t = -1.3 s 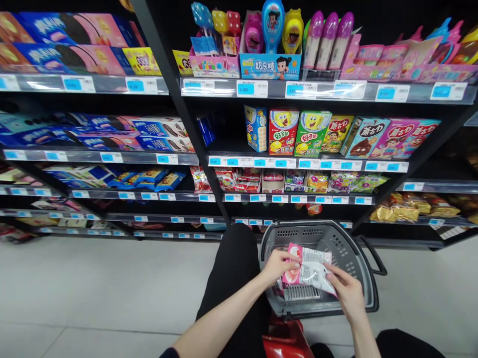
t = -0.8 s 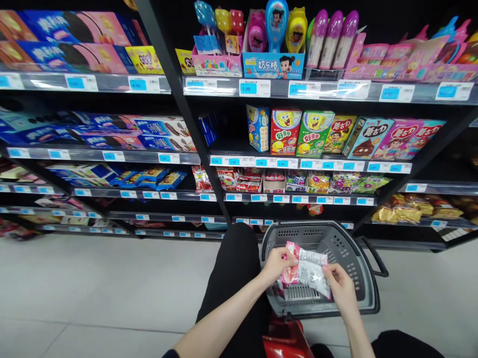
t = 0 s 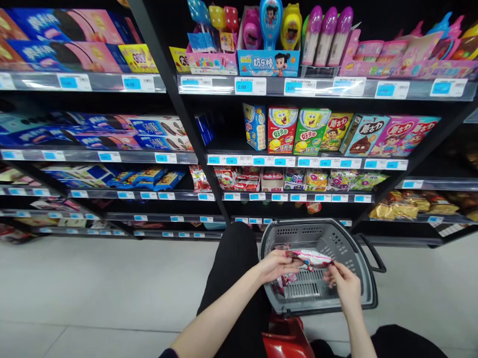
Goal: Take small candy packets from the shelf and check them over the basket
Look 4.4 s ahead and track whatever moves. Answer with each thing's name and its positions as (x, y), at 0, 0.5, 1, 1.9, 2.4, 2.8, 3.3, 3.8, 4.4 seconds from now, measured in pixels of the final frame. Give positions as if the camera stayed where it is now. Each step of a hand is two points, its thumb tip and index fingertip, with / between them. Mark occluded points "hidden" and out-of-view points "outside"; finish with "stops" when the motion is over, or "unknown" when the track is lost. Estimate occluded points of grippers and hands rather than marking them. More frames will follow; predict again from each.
pink peach gummy packet: (309, 259) (309, 262) (310, 262) (291, 296) (294, 270) (299, 260) (307, 263) (305, 261) (307, 270)
left hand: (293, 263)/(298, 258) (293, 250)/(287, 262) (293, 250)/(290, 261) (298, 263)/(298, 268) (301, 264)/(303, 259) (288, 251)/(289, 239) (301, 268)/(302, 252) (296, 257)/(295, 259) (296, 258)/(293, 253)
right hand: (329, 265)/(326, 264) (328, 263)/(330, 278) (330, 263)/(332, 277) (296, 265)/(293, 265) (305, 268)/(305, 262) (316, 268)/(319, 248) (323, 265)/(321, 261) (320, 263)/(319, 262) (322, 264)/(323, 267)

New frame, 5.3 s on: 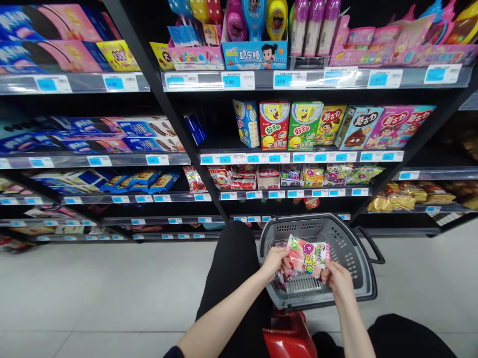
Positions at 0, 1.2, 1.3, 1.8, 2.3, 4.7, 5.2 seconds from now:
pink peach gummy packet: (308, 258) (309, 256) (310, 255) (309, 260) (300, 262) (284, 277) (278, 274)
pink peach gummy packet: (269, 177) (269, 177) (269, 177) (269, 177) (269, 177) (267, 178) (260, 214)
left hand: (291, 247)/(289, 261) (294, 252)/(288, 253) (294, 251)/(288, 252) (289, 251)/(293, 246) (287, 242)/(288, 247) (268, 170)/(267, 168) (249, 202)/(261, 198)
right hand: (324, 259)/(326, 269) (324, 263)/(325, 260) (325, 261)/(326, 260) (335, 262)/(330, 259) (317, 263)/(320, 249) (294, 288)/(291, 284) (288, 271)/(282, 272)

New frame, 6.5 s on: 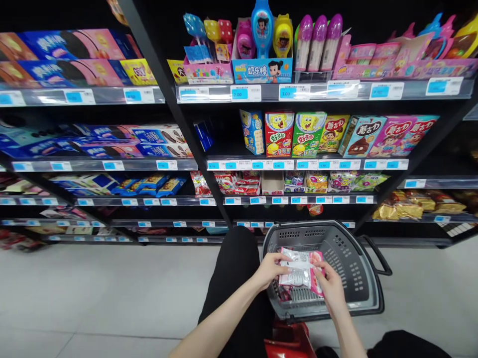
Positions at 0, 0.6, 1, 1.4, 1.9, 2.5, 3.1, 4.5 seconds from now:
pink peach gummy packet: (301, 271) (306, 279) (300, 315) (289, 265) (303, 264) (299, 262) (300, 269) (308, 269)
left hand: (295, 271)/(292, 263) (286, 262)/(294, 257) (303, 308)/(302, 298) (288, 259)/(289, 255) (293, 270)/(289, 238) (293, 264)/(293, 261) (296, 262)/(291, 265) (293, 259)/(287, 270)
right hand: (314, 268)/(312, 265) (319, 274)/(316, 277) (306, 282)/(310, 284) (298, 275)/(305, 260) (324, 266)/(328, 257) (318, 270)/(317, 268) (319, 267)/(320, 273) (325, 268)/(329, 282)

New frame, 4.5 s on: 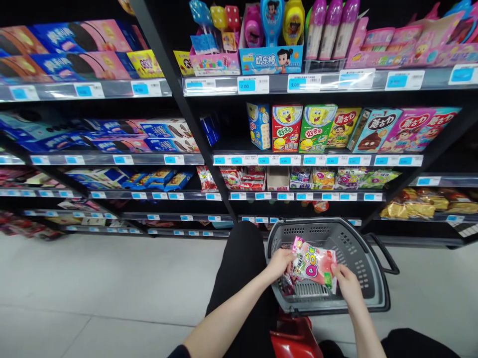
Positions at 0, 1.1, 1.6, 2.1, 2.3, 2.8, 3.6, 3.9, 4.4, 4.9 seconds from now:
pink peach gummy packet: (313, 265) (305, 264) (296, 249) (307, 279) (314, 258) (311, 260) (310, 266) (312, 266) (309, 266) (309, 272)
left hand: (298, 254)/(292, 265) (295, 254)/(291, 235) (297, 264)/(296, 247) (299, 281)/(306, 259) (301, 265)/(294, 232) (300, 258)/(300, 250) (297, 254)/(295, 256) (298, 254)/(297, 257) (296, 252)/(292, 256) (299, 261)/(300, 257)
right hand: (331, 264)/(334, 278) (323, 271)/(321, 261) (302, 281)/(304, 281) (322, 270)/(322, 255) (329, 264)/(333, 250) (325, 265)/(324, 262) (318, 268)/(318, 267) (325, 262)/(323, 269) (321, 261)/(321, 270) (326, 264)/(325, 264)

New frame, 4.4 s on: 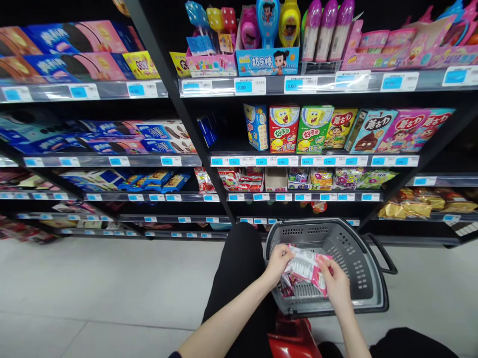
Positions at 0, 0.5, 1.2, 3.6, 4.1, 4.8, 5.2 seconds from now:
pink peach gummy packet: (307, 267) (307, 274) (312, 262) (288, 270) hidden hidden hidden
red gummy packet: hidden hidden hidden (252, 207) (299, 278) (310, 260) (301, 271)
left hand: (295, 254)/(290, 257) (297, 263)/(298, 258) (299, 256)/(292, 267) (247, 200)/(239, 203) (285, 242)/(294, 241) (295, 254)/(298, 249) (300, 263)/(301, 257)
right hand: (320, 262)/(320, 271) (325, 265)/(323, 265) (329, 264)/(329, 271) unknown

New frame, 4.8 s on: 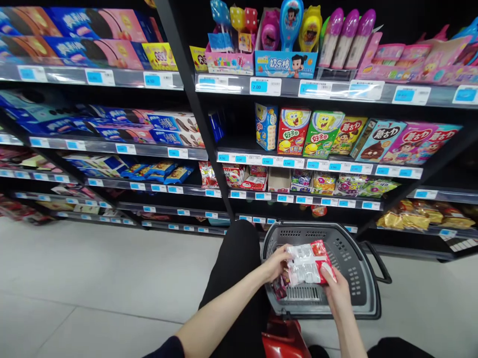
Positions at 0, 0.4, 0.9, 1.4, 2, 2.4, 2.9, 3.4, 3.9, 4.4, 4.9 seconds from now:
red gummy packet: (308, 263) (299, 273) (300, 253) (303, 260) (305, 261) (302, 266) (310, 259) (310, 268) (311, 269) (313, 263) (312, 263)
left hand: (294, 255)/(297, 250) (299, 264)/(300, 259) (295, 256)/(287, 230) (294, 258)/(293, 251) (298, 254)/(294, 255) (292, 257)/(293, 252) (291, 262)/(299, 255) (298, 257)/(289, 266) (301, 269)/(300, 255) (304, 264)/(307, 256) (302, 266)/(301, 245)
right hand: (324, 268)/(321, 265) (312, 269)/(317, 259) (315, 267)/(320, 253) (324, 269)/(322, 263) (326, 266)/(325, 267) (323, 269)/(323, 268) (328, 266)/(326, 265) (331, 266)/(330, 280) (327, 266)/(325, 277) (329, 268)/(338, 253) (324, 272)/(323, 261)

